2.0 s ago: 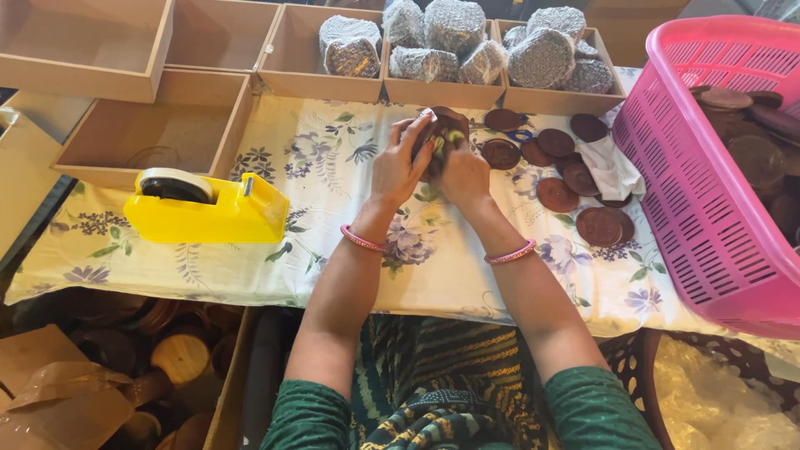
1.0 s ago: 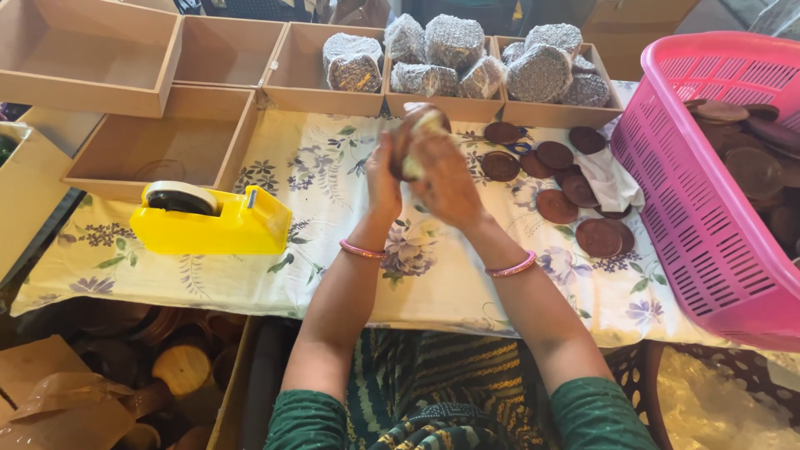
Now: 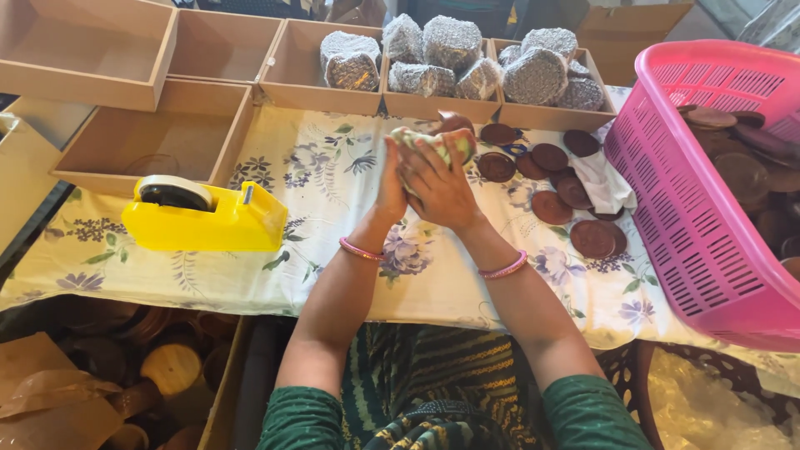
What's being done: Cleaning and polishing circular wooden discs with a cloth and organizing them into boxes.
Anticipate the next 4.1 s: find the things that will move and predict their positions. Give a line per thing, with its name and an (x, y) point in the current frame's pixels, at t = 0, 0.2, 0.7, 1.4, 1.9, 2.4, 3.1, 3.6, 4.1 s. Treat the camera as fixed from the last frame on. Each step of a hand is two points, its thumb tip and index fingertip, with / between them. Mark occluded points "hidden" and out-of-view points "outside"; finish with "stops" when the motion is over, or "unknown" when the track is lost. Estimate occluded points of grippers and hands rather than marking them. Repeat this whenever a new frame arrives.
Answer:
round wooden coaster holder: (444, 140) (422, 129) (428, 172) (417, 170) (415, 153) (411, 151) (409, 155) (411, 157) (424, 153)
floral polishing cloth: (432, 146) (419, 157) (467, 143) (438, 157) (422, 151) (428, 142) (438, 143) (407, 178) (430, 163)
left hand: (384, 140)/(418, 135) (345, 139)/(397, 136) (389, 137)/(408, 152) (420, 157)/(414, 131) (404, 143)/(400, 131) (419, 152)/(401, 132) (412, 155)/(394, 119) (401, 150)/(384, 134) (419, 156)/(413, 129)
right hand: (406, 188)/(401, 164) (407, 193)/(396, 180) (466, 147)/(467, 138) (424, 170)/(433, 150) (411, 174)/(417, 145) (410, 182)/(418, 147) (434, 161)/(443, 128) (413, 195)/(400, 175) (418, 184)/(432, 166)

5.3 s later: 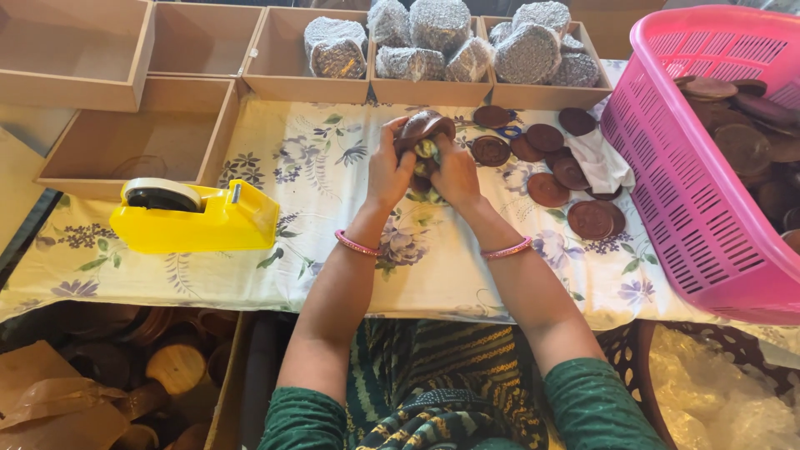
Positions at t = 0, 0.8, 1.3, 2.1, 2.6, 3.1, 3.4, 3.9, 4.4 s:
round wooden coaster holder: (424, 140) (401, 139) (409, 135) (404, 136) (393, 131) (405, 135) (413, 142) (417, 138) (420, 137)
floral polishing cloth: (426, 151) (419, 133) (421, 175) (417, 142) (413, 146) (409, 169) (446, 114) (412, 141) (414, 180)
left hand: (407, 151)/(403, 117) (393, 133)/(382, 115) (406, 143)/(396, 112) (390, 131)/(381, 118) (394, 126)/(374, 103) (393, 137)/(380, 118) (419, 151)/(411, 122) (398, 129)/(391, 106) (403, 134)/(404, 112)
right hand: (432, 163)/(433, 137) (404, 177)/(403, 133) (410, 174)/(410, 152) (405, 165)/(414, 146) (415, 163)/(412, 134) (416, 165)/(414, 141) (429, 157)/(439, 113) (413, 180)/(401, 157) (406, 171)/(395, 145)

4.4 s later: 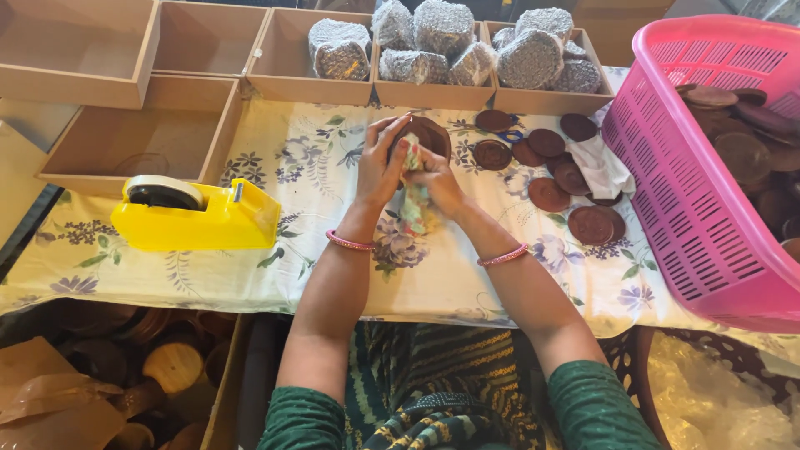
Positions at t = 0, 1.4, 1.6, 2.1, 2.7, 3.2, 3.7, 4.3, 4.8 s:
round wooden coaster holder: (421, 143) (425, 141) (423, 141) (429, 139) (414, 150) (420, 145) (415, 157) (428, 155) (418, 148)
floral polishing cloth: (414, 185) (409, 187) (410, 193) (415, 178) (428, 149) (410, 191) (437, 116) (440, 143) (442, 155)
left hand: (404, 140)/(406, 118) (404, 138)/(406, 118) (404, 139)/(406, 119) (412, 143)/(414, 120) (414, 142)/(413, 119) (405, 138)/(397, 114) (416, 152)/(411, 123) (429, 156)/(425, 126) (416, 155)/(403, 117)
right hand: (407, 176)/(397, 150) (405, 178)/(395, 145) (420, 182)/(402, 170) (419, 176)/(409, 154) (440, 161)/(435, 134) (416, 193)/(406, 190) (424, 157)/(422, 119) (450, 147)/(453, 119) (446, 141)/(447, 141)

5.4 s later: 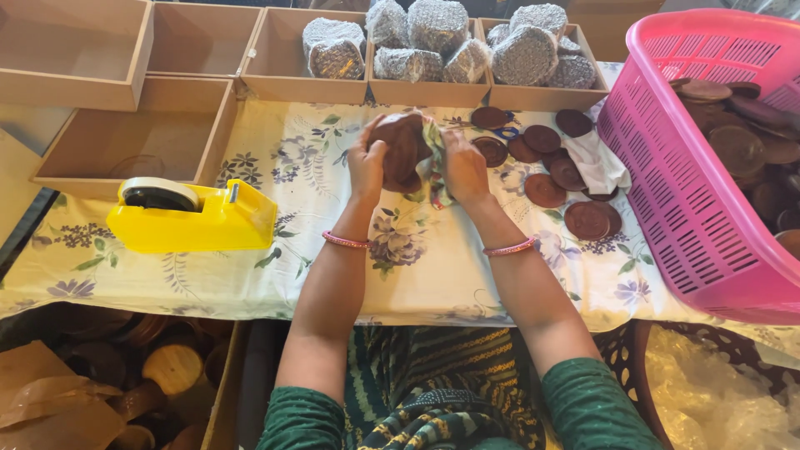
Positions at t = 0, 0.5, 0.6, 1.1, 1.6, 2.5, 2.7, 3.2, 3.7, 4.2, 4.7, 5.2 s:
round wooden coaster holder: (401, 151) (399, 155) (416, 139) (412, 139) (389, 139) (415, 139) (421, 139) (417, 142) (420, 144) (427, 148) (494, 147) (543, 166)
floral polishing cloth: (434, 162) (420, 147) (415, 152) (410, 149) (406, 151) (422, 145) (418, 182) (422, 151) (418, 154) (415, 190) (465, 161) (535, 187)
left hand: (380, 145)/(383, 117) (388, 140)/(381, 113) (411, 145)/(396, 113) (393, 145)/(389, 113) (387, 143)/(365, 115) (403, 158)/(393, 110) (416, 154)/(403, 115) (409, 148)/(397, 117) (414, 162)/(405, 118) (407, 147)/(403, 121) (476, 151)/(472, 113) (536, 181)/(529, 138)
right hand: (442, 155)/(443, 133) (433, 155)/(425, 134) (414, 167)/(406, 144) (407, 174)/(410, 145) (406, 168)/(437, 138) (415, 168)/(421, 133) (418, 172)/(427, 153) (427, 169)/(422, 160) (425, 171)/(422, 144) (412, 197)/(410, 180) (466, 193)/(473, 157) (529, 199)/(545, 177)

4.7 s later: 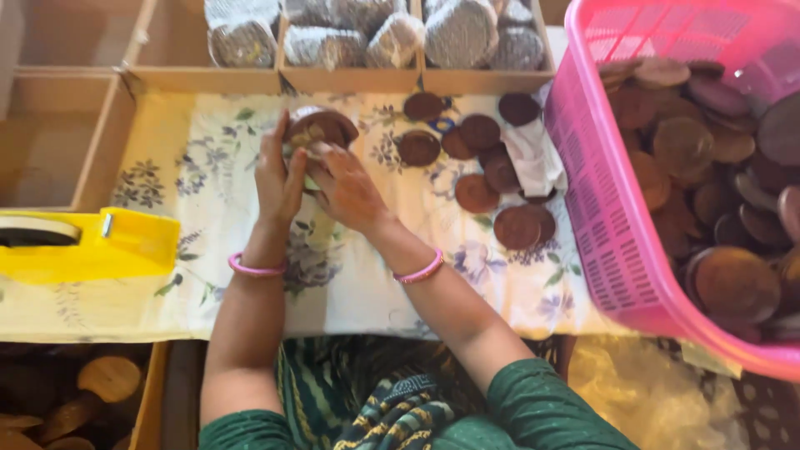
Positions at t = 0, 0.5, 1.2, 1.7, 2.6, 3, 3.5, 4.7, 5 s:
round wooden coaster holder: (320, 138) (378, 137) (324, 184) (280, 216) (283, 227) (293, 224) (284, 230) (276, 218) (260, 216)
floral polishing cloth: (306, 156) (386, 159) (436, 151) (414, 177) stops
stack of wooden discs: hidden hidden hidden hidden hidden hidden outside outside (649, 13)
glossy brown wooden disc: hidden hidden (750, 143) (690, 168) (639, 193) (606, 117) (559, 167) (559, 167) hidden
left hand: (304, 148)/(282, 111) (375, 156)/(351, 118) (311, 191)/(283, 169) (264, 223)/(243, 209) (266, 232)/(244, 220) (275, 228)/(249, 215) (264, 233)/(241, 219) (256, 221)/(228, 203) (241, 219)/(215, 202)
right hand: (315, 191)/(303, 156) (380, 173)/(386, 147) (466, 165)/(488, 110) (672, 166)/(680, 114) (638, 192)/(603, 170) (589, 120)/(586, 86) (579, 32)/(571, 5) (547, 14)/outside (510, 75)/(509, 16)

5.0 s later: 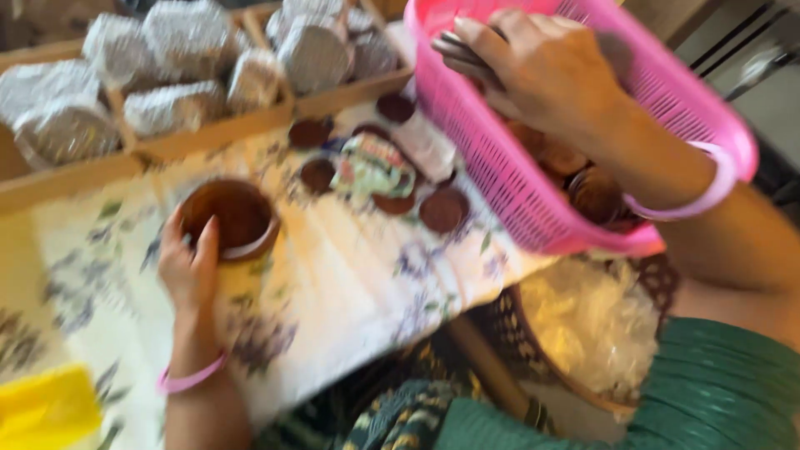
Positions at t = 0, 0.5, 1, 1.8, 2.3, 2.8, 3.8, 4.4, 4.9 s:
round wooden coaster holder: (229, 220) (232, 211) (260, 204) (211, 214) (171, 209) stops
floral polishing cloth: (374, 169) (374, 169) (385, 153) (430, 144) (310, 147) (256, 168) (272, 167) (242, 177) (262, 155)
stack of wooden discs: (466, 56) (371, 200) (373, 186) stops
dark wooden disc: hidden hidden (435, 149) (435, 149) (290, 176) (266, 162) (285, 174) (226, 170) (254, 185)
left hand: (209, 223)/(182, 205) (218, 211)/(184, 199) (229, 210)/(212, 192) (259, 236)/(240, 205) (298, 190)/(266, 162) (206, 170)/(252, 157) (245, 151)/(272, 144) (169, 194)/(224, 165) (189, 180)/(238, 146)
right hand: (476, 79)/(472, 20) (414, 166)/(396, 133) (377, 195)/(369, 143) (372, 188)/(391, 153) (299, 167)/(304, 154) (265, 213)/(248, 199) (271, 202)/(257, 188) (247, 225)/(241, 217) (256, 207)/(242, 183)

